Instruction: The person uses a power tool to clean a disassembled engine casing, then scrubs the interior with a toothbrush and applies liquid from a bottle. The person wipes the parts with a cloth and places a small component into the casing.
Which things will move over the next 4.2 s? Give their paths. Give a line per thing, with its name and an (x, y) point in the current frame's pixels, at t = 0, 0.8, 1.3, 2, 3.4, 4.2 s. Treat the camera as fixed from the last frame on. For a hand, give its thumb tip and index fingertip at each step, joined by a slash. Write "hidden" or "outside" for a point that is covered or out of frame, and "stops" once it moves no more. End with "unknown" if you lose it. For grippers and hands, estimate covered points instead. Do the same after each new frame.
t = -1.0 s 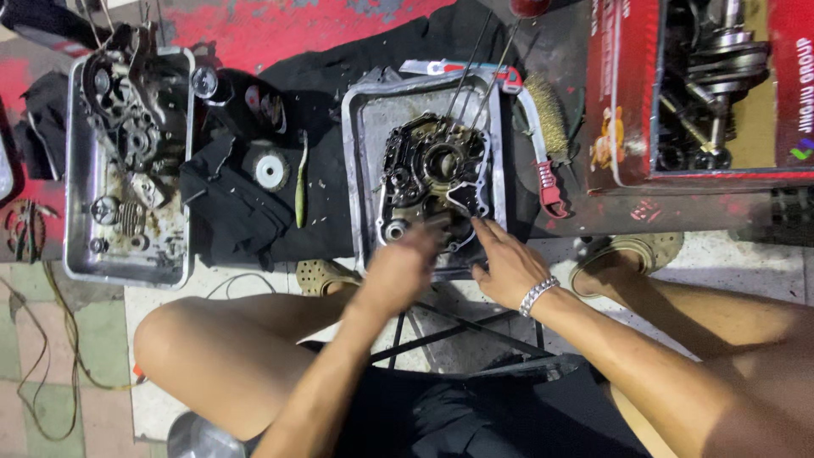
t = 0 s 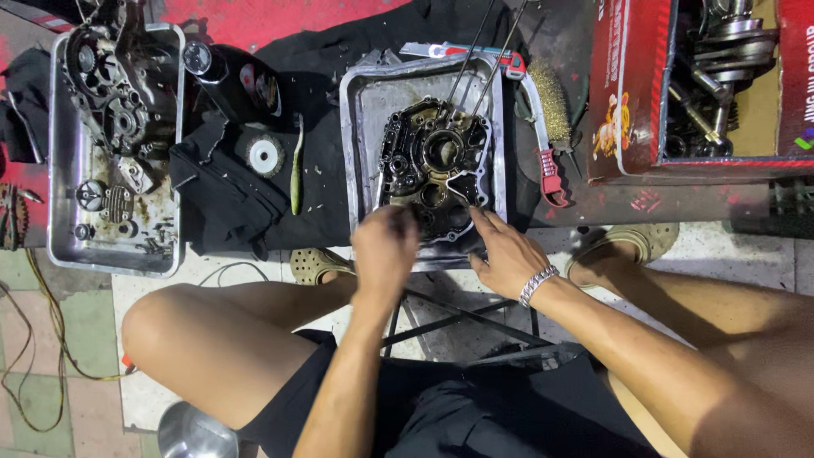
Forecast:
small black-handled brush: (398, 223) (411, 227) (425, 204) (410, 199) (408, 187) (456, 182)
left hand: (412, 214)/(408, 210) (423, 225)/(421, 213) (432, 223)/(432, 216) (418, 200)/(417, 192) (428, 196)/(432, 196) (450, 214)/(448, 198)
right hand: (474, 259)/(479, 205) (472, 259)/(478, 202) (474, 258)/(475, 211) (474, 257)/(474, 206) (488, 250)/(477, 210) (491, 242)/(476, 214)

